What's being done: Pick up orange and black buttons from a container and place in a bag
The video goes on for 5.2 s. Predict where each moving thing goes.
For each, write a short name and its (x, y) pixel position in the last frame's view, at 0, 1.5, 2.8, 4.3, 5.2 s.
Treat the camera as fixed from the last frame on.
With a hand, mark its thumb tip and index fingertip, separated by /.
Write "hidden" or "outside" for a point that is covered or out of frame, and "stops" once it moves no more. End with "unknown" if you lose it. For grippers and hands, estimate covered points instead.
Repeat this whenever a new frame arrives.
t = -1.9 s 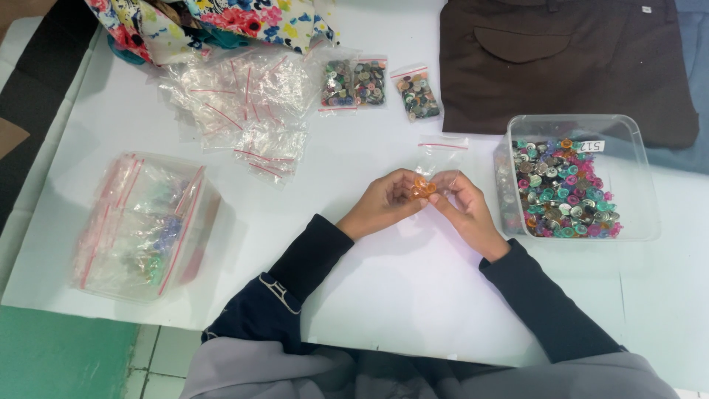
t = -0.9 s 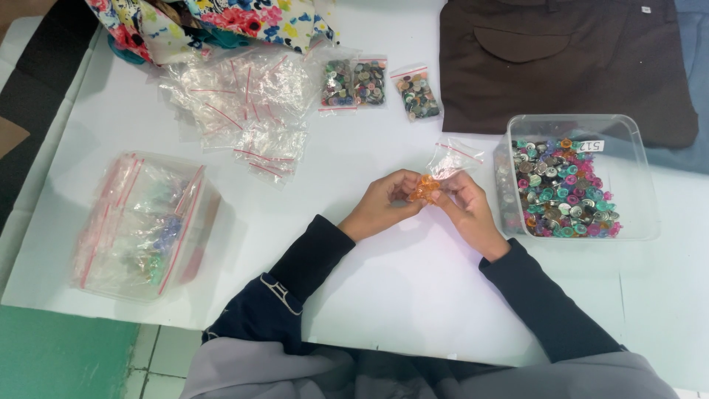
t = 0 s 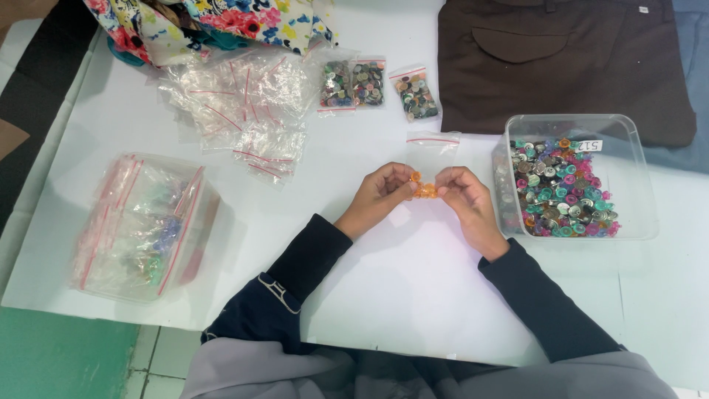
small zip bag of orange buttons: (429, 168) (436, 190) (442, 181) (447, 188) (428, 182)
left hand: (417, 187)/(418, 176) (424, 194)/(425, 190) (424, 200)/(423, 189) (428, 205)/(427, 188) (427, 209)/(427, 196)
right hand: (440, 187)/(439, 181) (426, 194)/(426, 196) (437, 189)/(436, 184) (429, 188)/(430, 181) (426, 194)/(423, 188)

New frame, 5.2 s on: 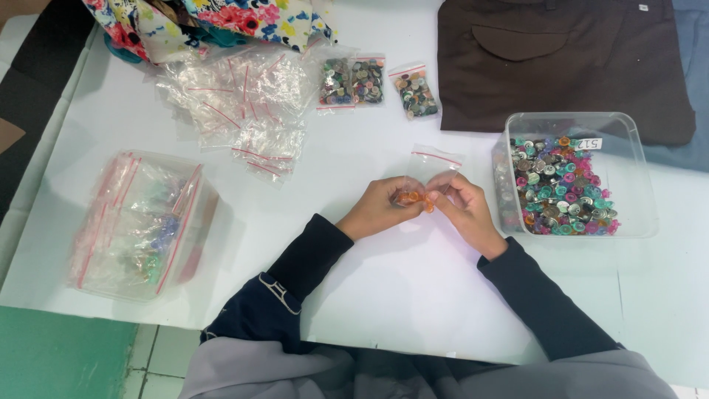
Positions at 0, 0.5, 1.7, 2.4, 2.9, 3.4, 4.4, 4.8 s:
small zip bag of orange buttons: (428, 180) (426, 181) (431, 175) (428, 177) (420, 206) (423, 210) stops
left hand: (427, 208)/(427, 194) (426, 206)/(425, 198) (419, 188)/(419, 187) (420, 193)/(420, 170) (429, 202)/(429, 186) (422, 186)/(420, 186) (422, 187)/(422, 179) (418, 185)/(418, 187)
right hand: (426, 192)/(423, 186) (430, 190)/(424, 193) (434, 186)/(432, 192) (436, 185)/(429, 184) (441, 181)/(438, 181) (446, 178)/(439, 184) (436, 180)/(436, 181) (432, 183)/(433, 183)

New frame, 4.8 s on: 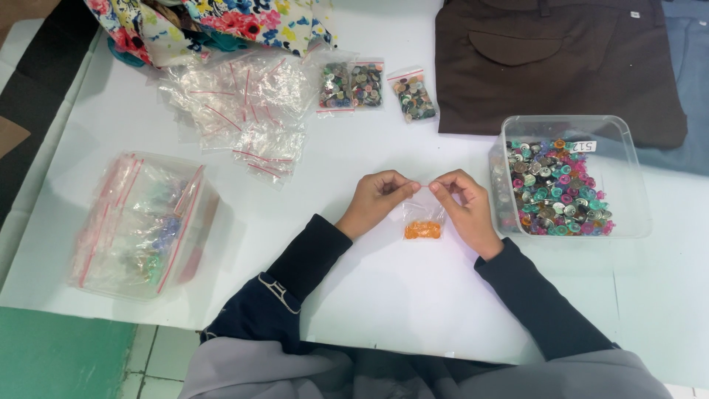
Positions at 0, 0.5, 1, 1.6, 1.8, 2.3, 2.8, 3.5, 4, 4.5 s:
small zip bag of orange buttons: (423, 214) (421, 216) (420, 217) (394, 214) (346, 211) (98, 228) (79, 237) (89, 270) (87, 263) (104, 264)
left hand: (416, 186)/(416, 189) (418, 190)/(418, 192) (417, 190)/(417, 190) (385, 204)/(382, 205) (328, 212)/(328, 217) (17, 246)/(28, 253) (6, 250)/(3, 246) (37, 288)/(14, 261) (28, 290)/(13, 264) (47, 287)/(24, 256)
right hand: (430, 185)/(431, 185) (424, 191)/(425, 188) (423, 190)/(424, 185) (395, 199)/(391, 190) (345, 203)/(341, 198) (94, 194)/(81, 176) (159, 215)/(147, 196) (144, 175)/(138, 173) (111, 187)/(76, 178) (138, 200)/(126, 192)

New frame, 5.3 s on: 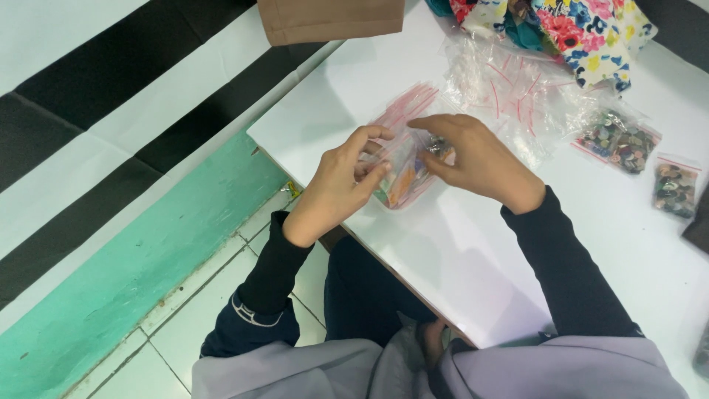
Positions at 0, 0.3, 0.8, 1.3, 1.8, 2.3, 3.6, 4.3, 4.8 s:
small zip bag of orange buttons: (397, 168) (384, 170) (384, 176) (386, 178) (385, 169) (383, 160) stops
left hand: (385, 166)/(388, 132) (369, 162)/(372, 137) (348, 158)/(356, 150) (350, 157)/(357, 150) (422, 181)/(423, 163) (542, 246)/(541, 235) outside outside outside
right hand: (423, 157)/(409, 127) (404, 166)/(392, 143) (402, 167)/(398, 145) (405, 174)/(401, 170) (474, 172)/(444, 150) (557, 254)/(554, 235) outside outside outside

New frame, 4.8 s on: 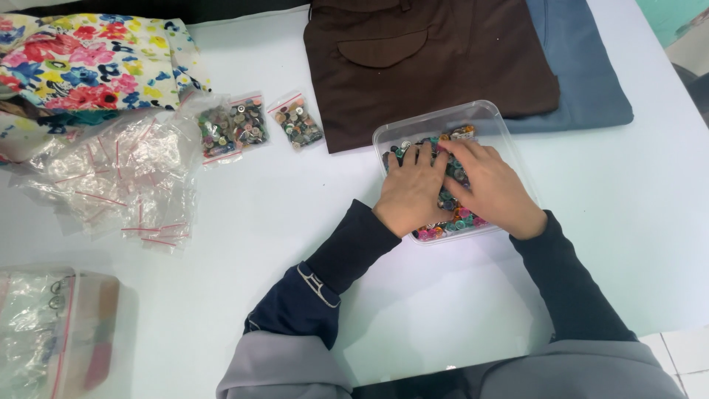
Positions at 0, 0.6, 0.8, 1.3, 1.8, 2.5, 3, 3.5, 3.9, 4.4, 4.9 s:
black button: hidden hidden hidden hidden hidden (421, 190) (315, 194) stops
left hand: (449, 215)/(445, 157) (427, 181)/(440, 167) (425, 167)/(435, 160) (426, 161)/(445, 135) (433, 167)/(438, 158) (419, 196)/(420, 186) (314, 200)/(311, 189) (317, 204)/(315, 194) (315, 204)/(314, 193) (313, 205)/(313, 194) (327, 208)/(321, 183)
right hand: (446, 182)/(440, 144) (440, 188)/(444, 161) (457, 170)/(451, 153) (459, 159)/(451, 149) (449, 182)/(453, 170) (427, 203)/(428, 198) (332, 240)/(330, 232) (336, 197)/(332, 187) (333, 201)/(331, 190) (335, 201)/(332, 190) (325, 220)/(314, 203)

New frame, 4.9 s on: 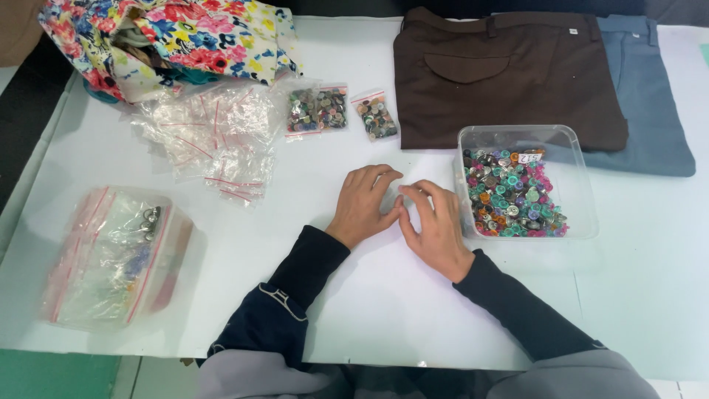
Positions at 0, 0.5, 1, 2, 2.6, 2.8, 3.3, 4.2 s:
black button: hidden hidden hidden hidden hidden hidden (363, 177) (327, 185)
black button: hidden hidden hidden hidden hidden (517, 158) (401, 195) (353, 188)
left hand: (399, 199)/(400, 174) (477, 186)/(476, 196) (476, 197)/(478, 197) (473, 198)/(474, 200) (499, 194)/(492, 185) (485, 177)/(484, 181) (365, 182)/(370, 173) (332, 192)/(333, 184)
right hand: (403, 207)/(401, 188) (520, 194)/(518, 184) (493, 198)/(501, 191) (518, 186)/(512, 180) (518, 176)/(511, 176) (516, 162)/(510, 154) (397, 199)/(397, 190) (350, 193)/(350, 185)

